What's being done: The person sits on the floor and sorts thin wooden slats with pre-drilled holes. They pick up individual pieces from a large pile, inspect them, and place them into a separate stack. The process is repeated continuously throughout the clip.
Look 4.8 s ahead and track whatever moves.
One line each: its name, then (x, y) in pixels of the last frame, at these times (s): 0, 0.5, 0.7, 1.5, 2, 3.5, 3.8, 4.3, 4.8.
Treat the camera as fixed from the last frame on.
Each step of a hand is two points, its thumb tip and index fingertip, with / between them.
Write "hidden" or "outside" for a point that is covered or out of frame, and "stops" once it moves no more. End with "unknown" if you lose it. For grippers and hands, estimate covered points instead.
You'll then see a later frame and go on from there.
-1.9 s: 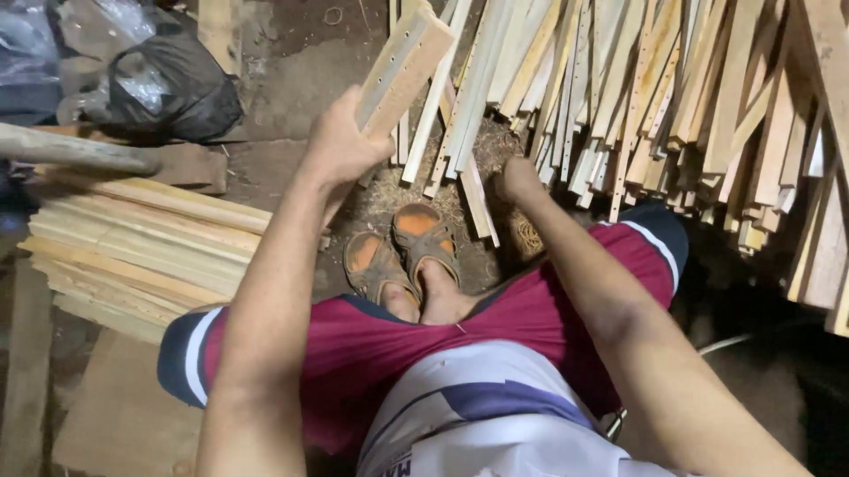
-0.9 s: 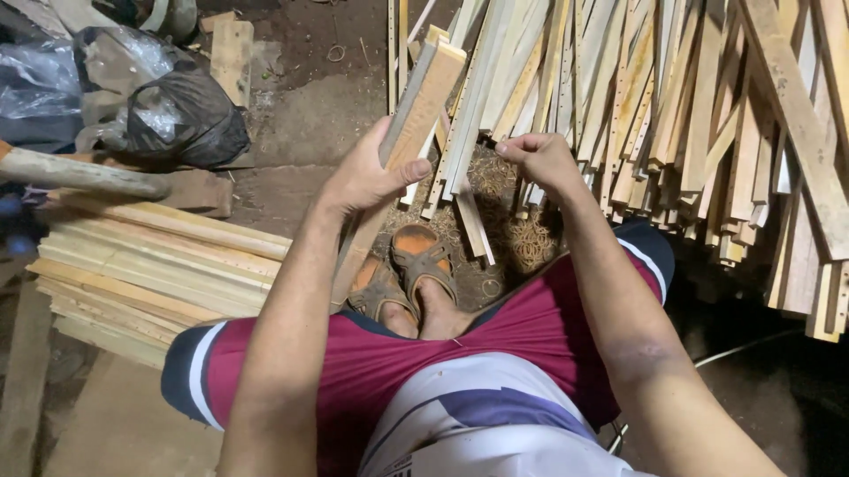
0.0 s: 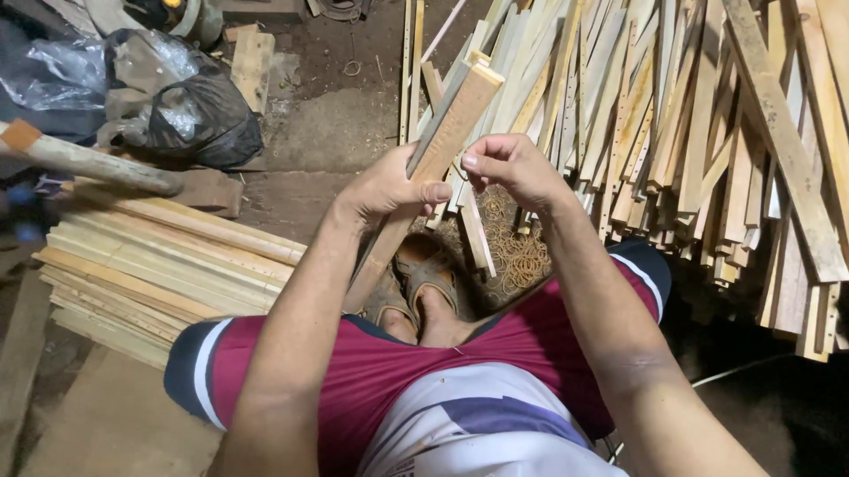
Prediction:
bundle of tan wooden slats: (430, 172) (417, 194) (396, 149) (214, 249) (190, 235) hidden hidden hidden hidden
bundle of pale drilled slats: hidden hidden hidden hidden hidden (444, 114) (435, 111) (415, 110) (428, 123)
pale wooden slat: hidden hidden hidden hidden hidden hidden (534, 76) (514, 70) (520, 93)
left hand: (458, 192)/(450, 168) (450, 223)/(441, 182) (437, 147)/(413, 109) (271, 238)/(259, 267) (247, 242)/(234, 250) (451, 124)/(443, 138) (441, 109)/(445, 123) (421, 112)/(425, 131) (432, 117)/(436, 136)
right hand: (463, 163)/(466, 169) (518, 76)/(504, 76) (449, 120)/(433, 106) (341, 311)/(344, 289) (273, 285)/(270, 265) (444, 205)/(443, 207) (456, 182)/(458, 192) (508, 150)/(501, 153) (511, 162)/(507, 169)

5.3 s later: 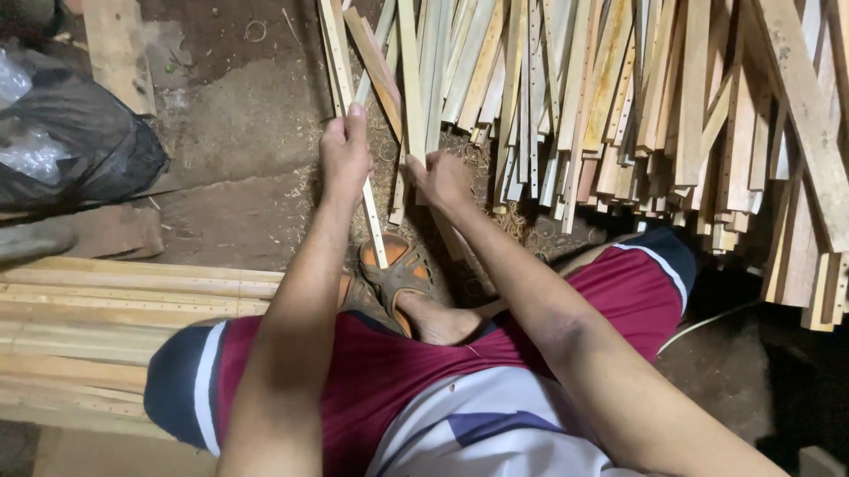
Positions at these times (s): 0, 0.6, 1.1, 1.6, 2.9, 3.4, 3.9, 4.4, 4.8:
bundle of pale drilled slats: (353, 119) (330, 116) (347, 107) (342, 136) (237, 163) (259, 146) (268, 147) (241, 171) (228, 168)
left hand: (352, 110)/(363, 129) (334, 118)/(347, 138) (347, 111)/(364, 120) (340, 118)/(357, 119) (234, 123)/(245, 133) (268, 116)/(281, 146) (261, 129)/(290, 134) (236, 139)/(240, 141) (231, 137)/(238, 153)
right hand: (403, 162)/(421, 180) (439, 121)/(452, 123) (426, 212)/(426, 184) (408, 283)/(390, 263) (356, 140)/(351, 161) (377, 208)/(380, 198) (346, 238)/(342, 210) (346, 182)/(351, 192) (343, 169)/(353, 176)

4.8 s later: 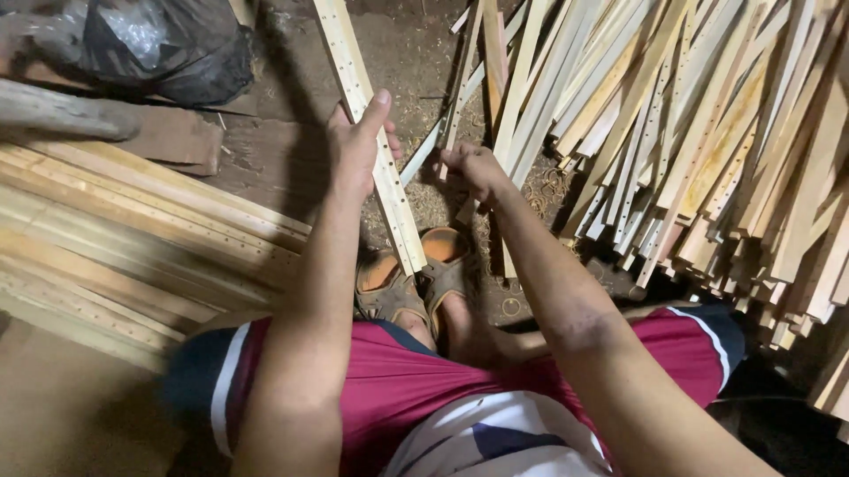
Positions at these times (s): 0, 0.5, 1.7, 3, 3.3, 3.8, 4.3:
bundle of pale drilled slats: (363, 119) (379, 113) (375, 121) (417, 73) (422, 80) (462, 105) (505, 107)
left hand: (386, 90)/(375, 106) (406, 96)/(393, 109) (401, 103)/(390, 112) (439, 112)/(423, 120) (445, 111)/(428, 119) (497, 121)/(474, 126) (536, 129)/(511, 121)
right hand: (444, 154)/(452, 165) (431, 172)/(444, 180) (418, 169)/(427, 179) (551, 104)/(555, 119) (566, 113)/(563, 128) (498, 243)/(505, 200) (514, 247)/(518, 212)

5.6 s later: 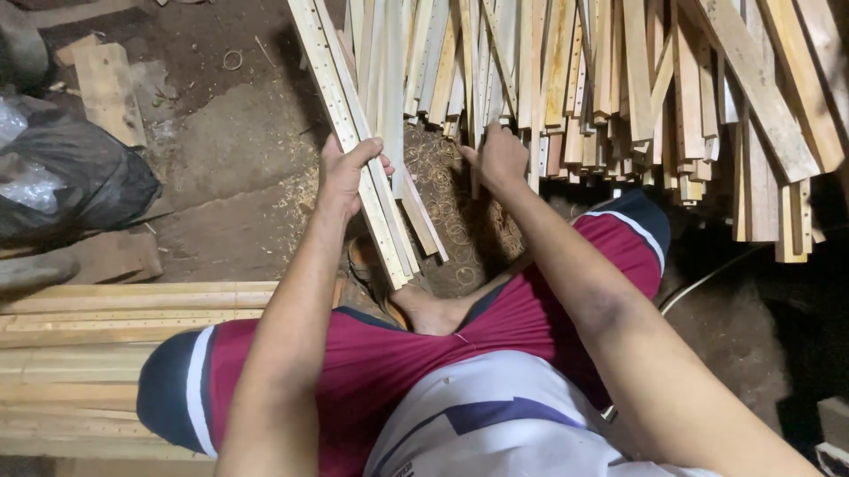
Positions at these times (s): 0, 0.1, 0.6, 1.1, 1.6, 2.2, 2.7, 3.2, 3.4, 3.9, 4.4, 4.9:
bundle of pale drilled slats: (349, 133) (348, 128) (354, 136) (328, 126) (290, 116) (241, 155) (288, 181) (289, 181) (330, 157) (349, 191) (353, 191) (373, 182)
left hand: (380, 143)/(361, 134) (378, 143)/(360, 135) (382, 143)/(364, 136) (336, 127)/(340, 138) (328, 131)/(334, 135) (209, 112)/(219, 121) (261, 144)/(285, 142) (318, 131)/(306, 122) (359, 186)/(344, 162) (368, 221)/(357, 197) (375, 222)/(364, 200) (398, 216)/(389, 167)
right hand: (460, 152)/(485, 143) (470, 149)/(481, 151) (461, 197)/(457, 194) (394, 252)/(402, 233) (363, 256)/(370, 186) (473, 167)/(424, 159) (356, 279)/(343, 244) (456, 214)/(455, 206) (452, 218)/(454, 213) (444, 207)/(440, 211) (434, 202)/(435, 204) (428, 172)/(433, 172)

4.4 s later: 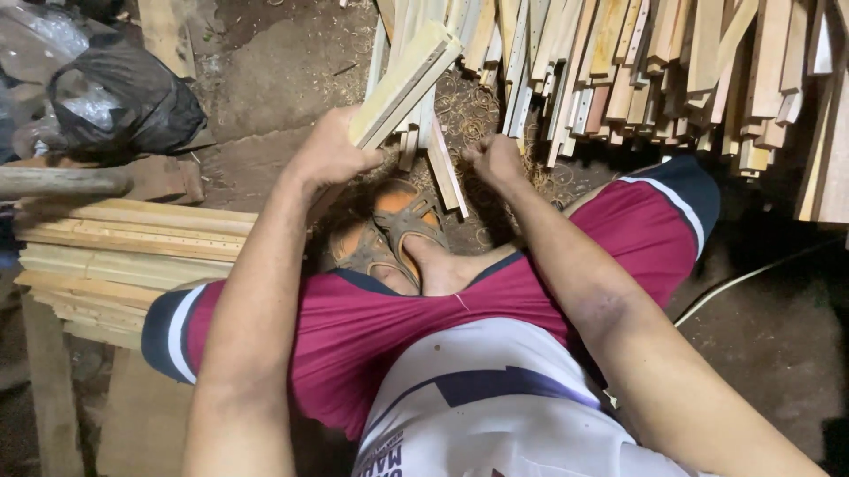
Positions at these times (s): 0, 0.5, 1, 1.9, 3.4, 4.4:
bundle of pale drilled slats: (371, 126) (387, 117) (373, 128) (254, 98) (364, 131) (362, 144)
left hand: (390, 161)/(383, 138) (413, 155)/(410, 104) (405, 174)/(393, 152) (208, 21)/(68, 43) (425, 157)/(416, 118) (418, 174)/(413, 138)
right hand: (464, 154)/(464, 157) (448, 111)/(454, 112) (454, 72)/(450, 88) (420, 209)/(406, 172) (416, 122)/(416, 120) (417, 122)/(424, 128)

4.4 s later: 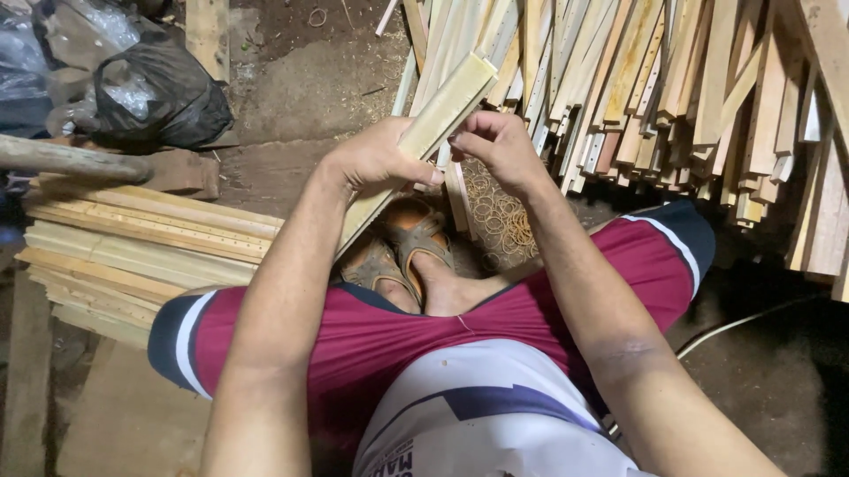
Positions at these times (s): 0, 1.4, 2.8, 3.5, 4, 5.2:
bundle of pale drilled slats: (411, 152) (187, 235) (152, 220) stops
pair of pale wooden slats: hidden hidden hidden (432, 59) (373, 68) (398, 73)
left hand: (448, 189)/(445, 156) (253, 215)/(230, 235) (311, 88)/(339, 110) (438, 102)/(437, 112) (380, 87)/(375, 83) (391, 89)/(395, 95)
right hand: (451, 142)/(457, 148) (323, 279)/(325, 255) (442, 139)/(445, 140) (501, 123)/(482, 122) (421, 132)/(429, 143) (397, 156)/(393, 155)

